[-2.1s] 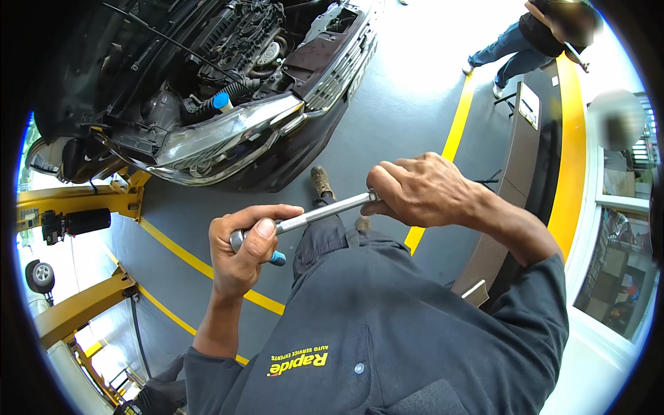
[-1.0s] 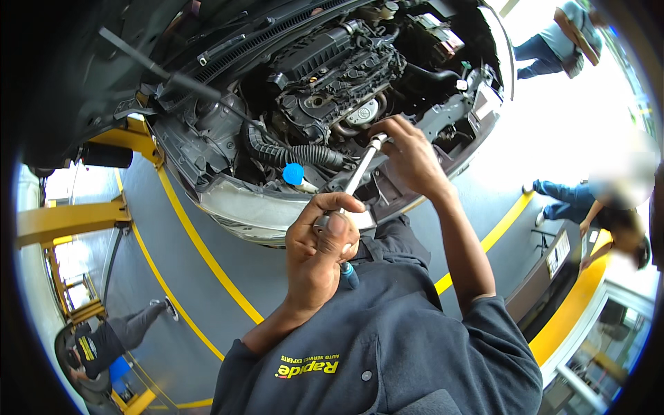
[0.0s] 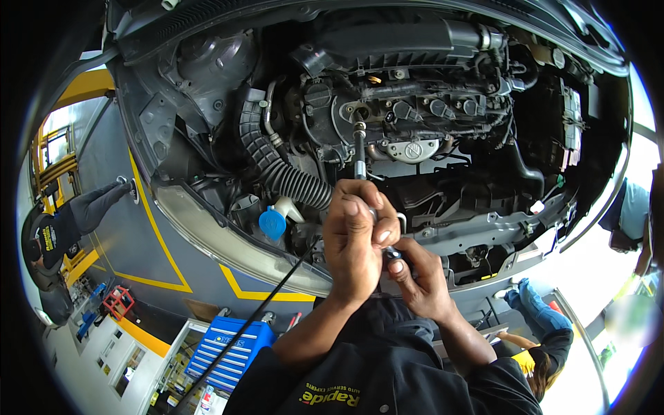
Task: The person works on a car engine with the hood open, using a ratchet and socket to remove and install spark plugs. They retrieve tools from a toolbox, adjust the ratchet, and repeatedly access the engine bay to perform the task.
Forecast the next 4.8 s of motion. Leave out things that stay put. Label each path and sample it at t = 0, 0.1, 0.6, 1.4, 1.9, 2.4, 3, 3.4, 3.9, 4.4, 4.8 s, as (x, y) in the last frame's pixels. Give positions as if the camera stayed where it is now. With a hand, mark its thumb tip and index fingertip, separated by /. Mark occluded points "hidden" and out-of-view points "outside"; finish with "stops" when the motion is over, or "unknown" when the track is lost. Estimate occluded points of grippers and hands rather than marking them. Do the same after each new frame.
blue-handled ratchet with extension bar: (362, 178) (367, 170) (366, 153) (365, 159) (379, 142) (369, 132) (361, 131) (373, 140) (369, 127) (410, 139) (417, 144)
slim chrome spark plug socket: (360, 126) (362, 121) (355, 111) hidden hidden hidden hidden hidden hidden (366, 114) (364, 118)
left hand: (347, 200)/(373, 203) (354, 180)/(379, 185) (343, 143)/(369, 149) (362, 114)/(369, 115) (386, 121)/(380, 113) (355, 196)/(357, 185) (351, 240)/(357, 234) (350, 251)/(359, 244) (333, 273)/(338, 270) (334, 280)/(340, 274) (335, 280)/(340, 275)
right hand: (389, 263)/(387, 247) (395, 245)/(394, 234) (400, 208)/(400, 202) (366, 183)/(367, 190) (391, 153)/(387, 149) (360, 137)/(383, 137) (354, 137)/(375, 128) (349, 126)/(361, 134) (369, 128)/(376, 120) (395, 138)/(415, 133) (398, 137)/(416, 133)

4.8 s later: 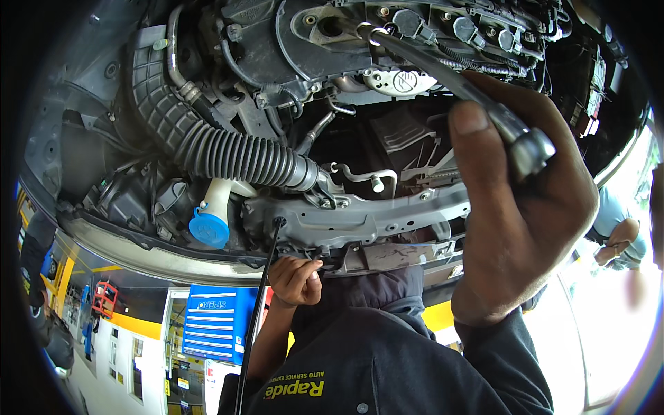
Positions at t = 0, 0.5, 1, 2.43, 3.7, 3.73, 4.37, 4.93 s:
blue-handled ratchet with extension bar: (490, 110) (362, 21) (334, 37) (361, 5) hidden hidden hidden outside
left hand: (311, 269)/(317, 260) (315, 267)/(319, 259) (316, 266)/(321, 258) (161, 220)/(162, 213) (166, 220)/(168, 216) stops
right hand: (456, 89)/(475, 80) (325, 16)/(349, 16) (332, 48)/(338, 50) (366, 18)/outside (332, 57)/(321, 27) (336, 56)/(325, 28) (345, 52)/(334, 35) (339, 21)/outside

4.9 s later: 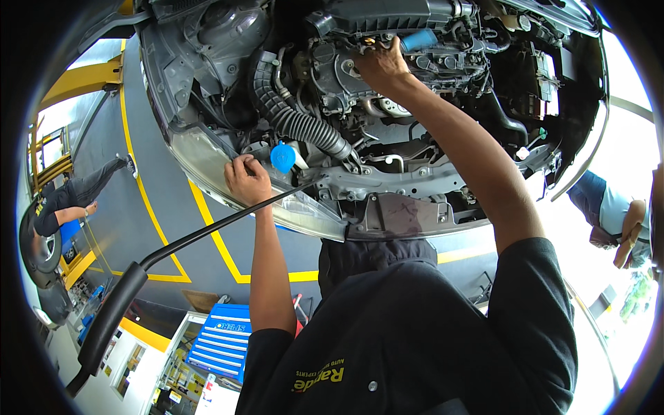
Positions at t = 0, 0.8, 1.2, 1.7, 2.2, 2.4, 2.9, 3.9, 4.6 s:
blue-handled ratchet with extension bar: (403, 44) (360, 64) (417, 85) (427, 64) (425, 83) (400, 78) (411, 85) hidden (229, 388)
slim chrome spark plug socket: hidden hidden hidden (374, 50) (373, 53) (362, 53) (366, 63) (256, 372) (197, 397)
left hand: (248, 159)/(249, 159) (248, 161)/(249, 160) (248, 163)/(250, 162) (245, 166)/(249, 164) (244, 170)/(248, 167) (244, 170)/(249, 166) (247, 166)/(250, 163) (260, 385)/(254, 378) (212, 385)/(215, 377)
right hand: (362, 66)/(353, 49) (353, 67)/(362, 64) (361, 63)/(372, 57) (418, 61)/(426, 65) (421, 81)/(427, 81) (390, 77)/(399, 76) (401, 81)/(409, 85) (258, 333)/(260, 336) (198, 389)/(207, 386)

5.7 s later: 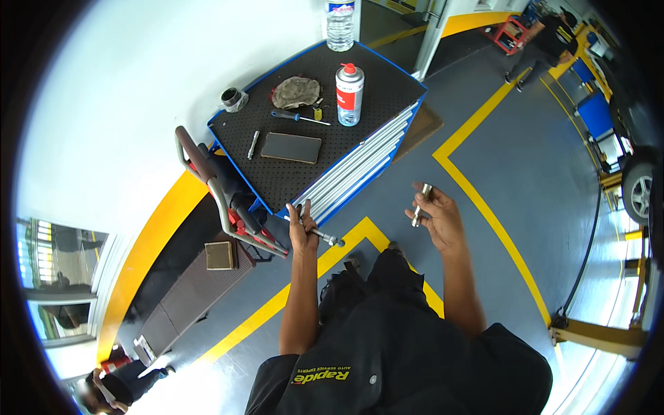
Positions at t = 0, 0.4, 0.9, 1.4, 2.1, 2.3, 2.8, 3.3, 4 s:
blue-handled ratchet with extension bar: (320, 234) (326, 222) (370, 270) (387, 276) (396, 279) (389, 283) (371, 244) (376, 237) (362, 272)
slim chrome spark plug socket: (421, 204) (411, 140) (419, 167) (421, 177) (386, 221) stops
blue toolbox drawer: (358, 156) (360, 152) (377, 180) (373, 179) (365, 175) stops
short chrome socket adapter: hidden hidden hidden (312, 184) (315, 196) (314, 203) (354, 233) (362, 230) (338, 264)
left hand: (287, 206)/(301, 204) (288, 208)/(297, 202) (334, 260)/(337, 256) (349, 273)/(355, 271) (351, 289)/(359, 276) (354, 301)/(357, 279) (359, 244)/(377, 237) (367, 237)/(390, 240) (337, 266)/(334, 255)
right hand: (418, 196)/(416, 192) (404, 143)/(400, 139) (416, 169)/(411, 168) (425, 185)/(418, 183) (318, 197)/(315, 191) (312, 200)/(311, 196) (350, 220)/(346, 224) (358, 221)/(352, 226) (308, 188)/(306, 174)

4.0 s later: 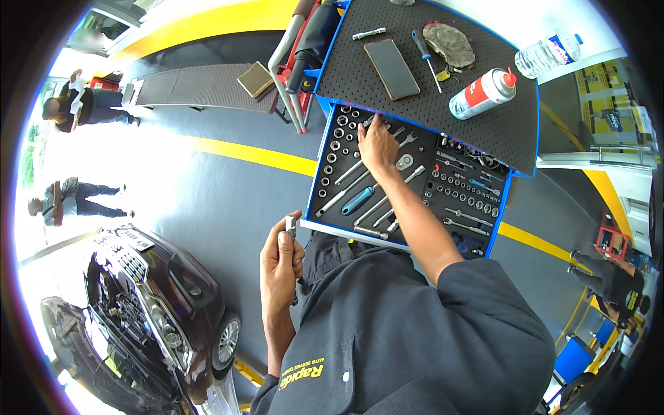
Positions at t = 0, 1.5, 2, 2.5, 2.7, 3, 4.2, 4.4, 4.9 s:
blue-handled ratchet with extension bar: (295, 254) (254, 209) (190, 274) (135, 307) (117, 297) (104, 282) (135, 322) (139, 325) (142, 307)
short chrome socket adapter: (290, 223) (267, 191) (195, 257) (134, 292) (109, 285) (104, 293) hidden hidden hidden
wide chrome spark plug socket: (380, 124) (277, 164) (176, 247) (117, 284) (102, 284) (103, 299) hidden hidden hidden
left hand: (283, 229)/(297, 214) (245, 211)/(264, 202) (185, 279)/(190, 261) (127, 304)/(124, 291) (108, 298)/(107, 285) (100, 298)/(98, 291) (144, 325)/(145, 321) (142, 319)/(143, 316) (142, 319)/(143, 316)
right hand: (363, 128)/(377, 117) (261, 174)/(252, 159) (161, 269)/(162, 262) (117, 302)/(111, 296) (102, 287)/(98, 275) (110, 280)/(111, 274) (135, 323)/(134, 317) (138, 325)/(137, 319) (149, 326)/(149, 321)

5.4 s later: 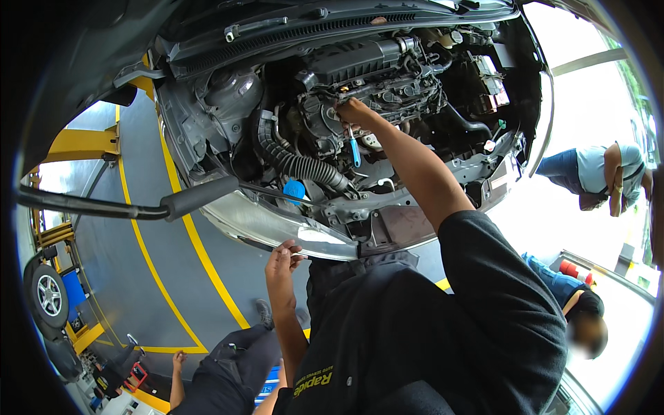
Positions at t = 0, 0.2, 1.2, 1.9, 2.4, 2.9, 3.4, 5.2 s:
blue-handled ratchet with extension bar: (353, 144) (338, 147) (358, 163) (388, 114) (373, 130) (360, 146) (335, 118) (340, 118)
left hand: (285, 250)/(292, 242) (294, 243)/(302, 237) (362, 141)/(363, 150) (394, 147)/(391, 145) (334, 231)/(336, 226) (352, 161)/(349, 153) (335, 108)/(338, 109) (337, 108)/(333, 109)
right hand: (332, 102)/(337, 117) (331, 104)/(333, 116) (333, 119)/(342, 121) (342, 120)/(346, 119) (338, 117)/(338, 115) (330, 119)/(339, 114) (321, 119)/(325, 121) (352, 131)/(353, 119)

